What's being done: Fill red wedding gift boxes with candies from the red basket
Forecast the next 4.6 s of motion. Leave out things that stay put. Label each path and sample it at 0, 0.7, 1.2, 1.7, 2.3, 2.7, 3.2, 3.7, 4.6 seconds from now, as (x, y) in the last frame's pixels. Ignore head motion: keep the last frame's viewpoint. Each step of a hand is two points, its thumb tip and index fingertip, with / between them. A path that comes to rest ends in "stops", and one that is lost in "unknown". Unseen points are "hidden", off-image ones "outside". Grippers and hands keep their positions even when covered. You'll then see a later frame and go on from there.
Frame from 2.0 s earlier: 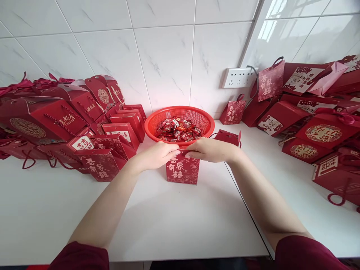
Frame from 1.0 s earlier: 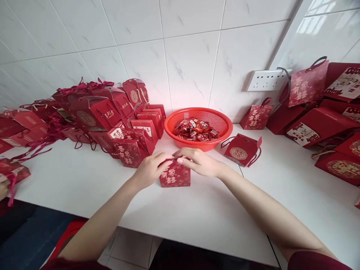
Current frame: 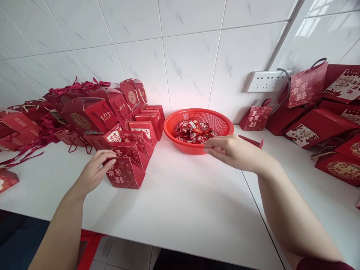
red floral gift box: (125, 173) (123, 172) (117, 169) stops
red box with gold emblem and rope handles: (251, 142) (251, 142) (251, 142) (251, 142) (229, 169) (201, 182) (196, 177) (200, 174) (201, 189)
left hand: (113, 161)/(117, 159) (111, 163)/(119, 154) (167, 177)/(181, 170) (208, 185)/(215, 175) (196, 170)/(205, 162) (207, 170)/(209, 168) (189, 159)/(180, 162) (187, 156)/(181, 160) (188, 174)/(181, 181)
right hand: (209, 150)/(208, 155) (210, 147)/(208, 150) (231, 132)/(227, 134) (265, 122)/(261, 125) (251, 156)/(244, 163) (223, 169)/(218, 179) (214, 177)/(225, 182) (215, 164)/(219, 169) (207, 164)/(199, 162)

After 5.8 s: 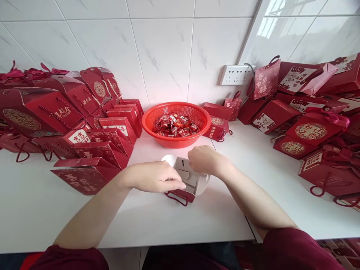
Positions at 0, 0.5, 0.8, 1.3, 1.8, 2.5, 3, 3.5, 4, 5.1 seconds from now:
red box with gold emblem and rope handles: (184, 182) (185, 181) (184, 177) (179, 168) (174, 166) (176, 167) stops
red candy with white label: hidden hidden hidden hidden hidden hidden (187, 122) (180, 138) (174, 137) hidden
left hand: (183, 183)/(167, 182) (190, 187)/(189, 200) (183, 193)/(173, 197) (178, 157)/(180, 153) (173, 158)/(178, 141) (172, 163)/(177, 142) (173, 162)/(178, 141) (171, 140)/(175, 141) (170, 134)/(168, 143) (171, 155)/(181, 143)
right hand: (195, 162)/(196, 165) (195, 162)/(197, 165) (196, 162)/(197, 165) (195, 165)/(200, 175) (190, 126)/(194, 132) (186, 133)/(188, 130) (187, 125)/(182, 119) (184, 139)/(170, 120) (176, 140)/(170, 138) (189, 126)/(190, 131)

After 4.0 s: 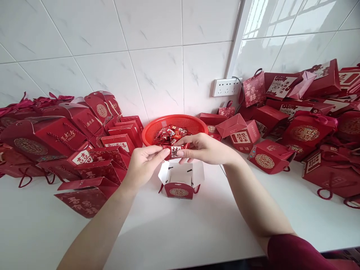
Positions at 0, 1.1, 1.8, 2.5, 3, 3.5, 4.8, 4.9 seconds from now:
red box with gold emblem and rope handles: (180, 181) (181, 181) (183, 182) (183, 182) (188, 191) (193, 198) (177, 177) (178, 179)
red candy with white label: (175, 151) hidden hidden hidden (182, 200) hidden hidden hidden
dark red candy packet: hidden hidden hidden (182, 140) (191, 131) (205, 124) (172, 172) (172, 172)
left hand: (170, 150)/(170, 158) (173, 169)/(182, 155) (177, 185)/(180, 160) (176, 188)/(181, 160) (179, 208)/(190, 172) (176, 194)/(200, 174) (175, 180)/(181, 160) (174, 179)/(180, 160)
right hand: (176, 155)/(171, 153) (188, 138)/(189, 143) (187, 148)/(188, 146) (180, 142)/(181, 140) (188, 135)/(187, 133) (211, 129)/(200, 120) (173, 144)/(169, 147) (174, 152)/(171, 154)

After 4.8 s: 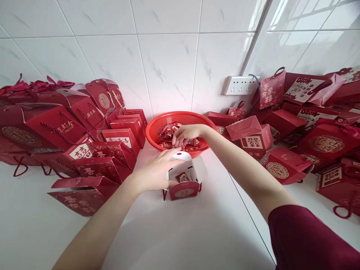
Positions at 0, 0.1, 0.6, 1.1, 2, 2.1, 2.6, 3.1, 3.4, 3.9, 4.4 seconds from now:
small red wrapped candy: hidden hidden hidden hidden hidden hidden hidden hidden (178, 142) (186, 140) (194, 182)
left hand: (182, 184)/(188, 162) (181, 184)/(187, 162) (181, 183)/(188, 162) (180, 183)/(187, 161) (181, 183)/(187, 162) (181, 184)/(187, 162) (179, 187)/(188, 161) (180, 189)/(187, 162) (186, 204)/(190, 162) (190, 209)/(191, 163) (177, 185)/(176, 153)
right hand: (180, 143)/(175, 146) (180, 152)/(176, 153) (189, 144)/(190, 143) (178, 139)/(177, 136) (181, 137)/(182, 136) (182, 137)/(182, 135) (167, 153)/(165, 154) (179, 153)/(178, 151) (182, 144)/(178, 148) (191, 144)/(187, 143) (213, 152)/(204, 157)

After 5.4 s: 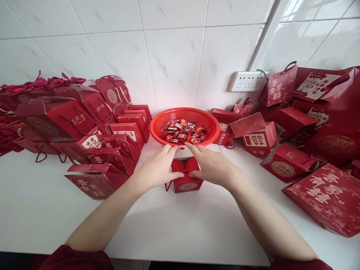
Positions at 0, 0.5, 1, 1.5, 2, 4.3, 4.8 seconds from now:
red box with gold emblem and rope handles: (186, 175) (189, 176) (189, 183) hidden hidden (63, 178) (63, 178)
red scalloped box with couple picture: (247, 124) (247, 124) (247, 124) (247, 124) (247, 124) (247, 124) (239, 106)
left hand: (183, 173)/(181, 148) (193, 194)/(184, 165) (184, 201)/(184, 173) unknown
right hand: (193, 172)/(187, 145) (198, 170)/(190, 164) (201, 162)/(197, 162) (218, 148)/(218, 150) (212, 151)/(213, 154) (241, 130)/(231, 112) (242, 116)/(252, 94)

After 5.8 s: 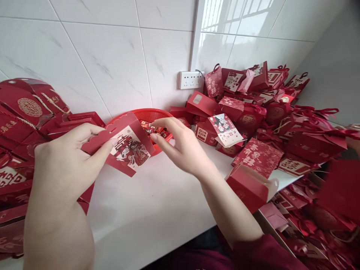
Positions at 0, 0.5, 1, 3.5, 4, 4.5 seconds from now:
red scalloped box with couple picture: (124, 145) (132, 158) (137, 184) (144, 199) (157, 202) (143, 179)
plain red box with gold lettering: (250, 187) (240, 200) hidden hidden hidden hidden
left hand: (114, 137)/(104, 136) (126, 155)/(123, 156) (129, 173)/(135, 168) unknown
right hand: (153, 137)/(148, 130) (243, 199)/(259, 187) (237, 159)/(260, 147) (149, 209)/(147, 214) (169, 190)/(160, 187) (161, 162)/(155, 165)

